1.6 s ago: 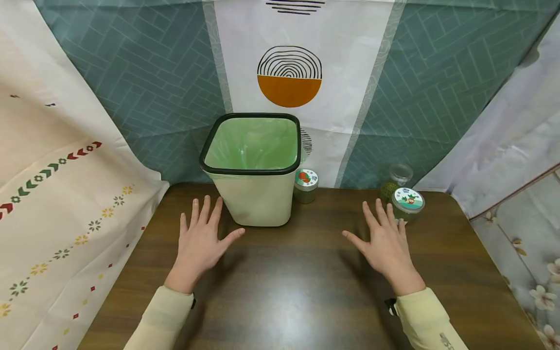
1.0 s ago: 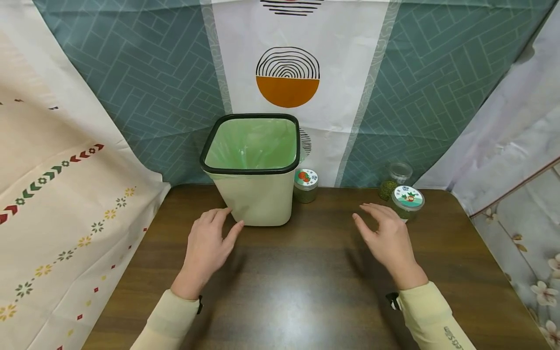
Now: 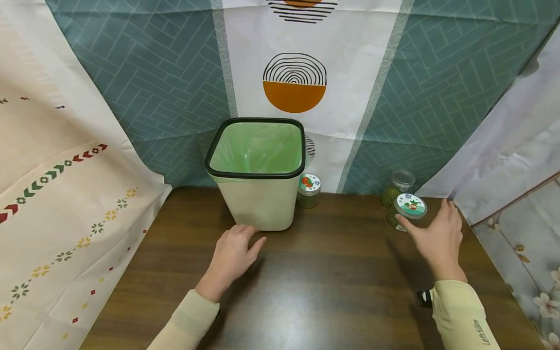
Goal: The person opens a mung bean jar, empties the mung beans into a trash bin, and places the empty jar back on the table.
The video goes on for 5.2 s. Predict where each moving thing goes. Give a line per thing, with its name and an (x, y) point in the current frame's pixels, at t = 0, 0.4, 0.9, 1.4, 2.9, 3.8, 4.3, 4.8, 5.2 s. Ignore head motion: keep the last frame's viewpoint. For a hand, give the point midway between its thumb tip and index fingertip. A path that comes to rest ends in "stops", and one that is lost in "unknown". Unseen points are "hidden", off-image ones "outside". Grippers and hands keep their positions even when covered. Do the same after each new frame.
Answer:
clear plastic mung bean jar: (404, 215) (404, 216) (404, 214) (402, 217) (336, 230) (333, 236) (336, 239) (337, 241) (338, 235)
round jar lid with white and teal label: (410, 204) (410, 204) (409, 204) (406, 206) (322, 224) (316, 230) stops
left hand: (259, 237) (263, 241) (264, 243) (265, 244) (321, 223) (322, 232) (321, 230) (324, 235) (321, 228)
right hand: (423, 207) (412, 214) (410, 212) (404, 216) (330, 230) (325, 237) (326, 239) (327, 242) (328, 236)

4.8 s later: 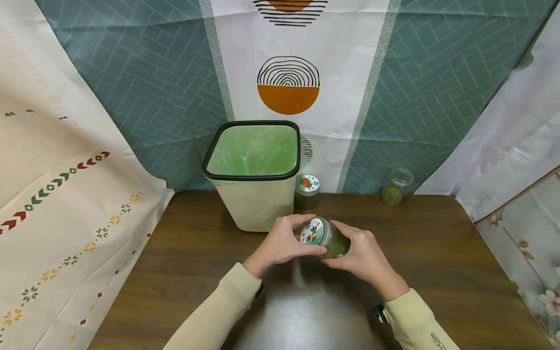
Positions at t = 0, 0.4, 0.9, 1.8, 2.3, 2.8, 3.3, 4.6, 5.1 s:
left hand: (321, 235) (317, 228) (318, 230) (320, 230) (318, 225) stops

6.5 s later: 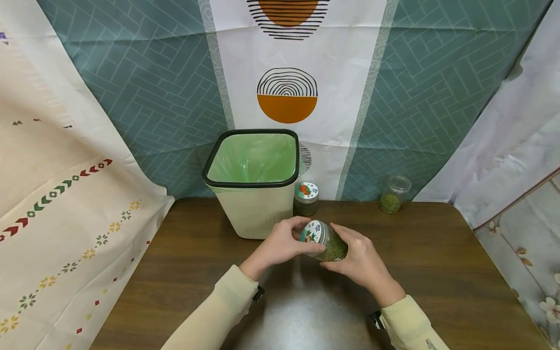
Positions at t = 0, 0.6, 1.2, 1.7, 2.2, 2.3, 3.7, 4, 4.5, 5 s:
clear plastic mung bean jar: (331, 243) (331, 244) (334, 236) (343, 227) (344, 227) (343, 227) (341, 225) (344, 222) (348, 215) (357, 203)
round jar lid with white and teal label: (312, 234) (312, 237) (304, 227) (299, 234) (294, 244) (293, 245) (289, 254) stops
left hand: (316, 233) (317, 239) (306, 227) (301, 233) (294, 243) (293, 244) (285, 263) (285, 257) (293, 231) (251, 155)
right hand: (324, 245) (325, 246) (331, 238) (341, 229) (341, 230) (341, 229) (339, 228) (342, 225) (345, 219) (354, 205)

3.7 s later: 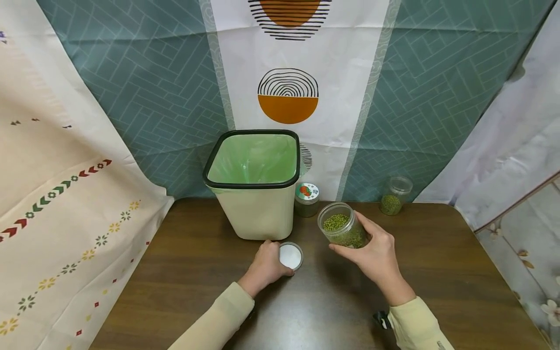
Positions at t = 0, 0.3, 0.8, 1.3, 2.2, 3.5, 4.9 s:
clear plastic mung bean jar: (342, 227) (345, 224) (349, 217) (358, 204) (360, 189) (332, 118) (295, 113)
left hand: (285, 264) (285, 259) (294, 233) (252, 156) (210, 151) (209, 155) (208, 155)
right hand: (340, 230) (343, 226) (346, 220) (355, 206) (357, 191) (329, 123) (298, 117)

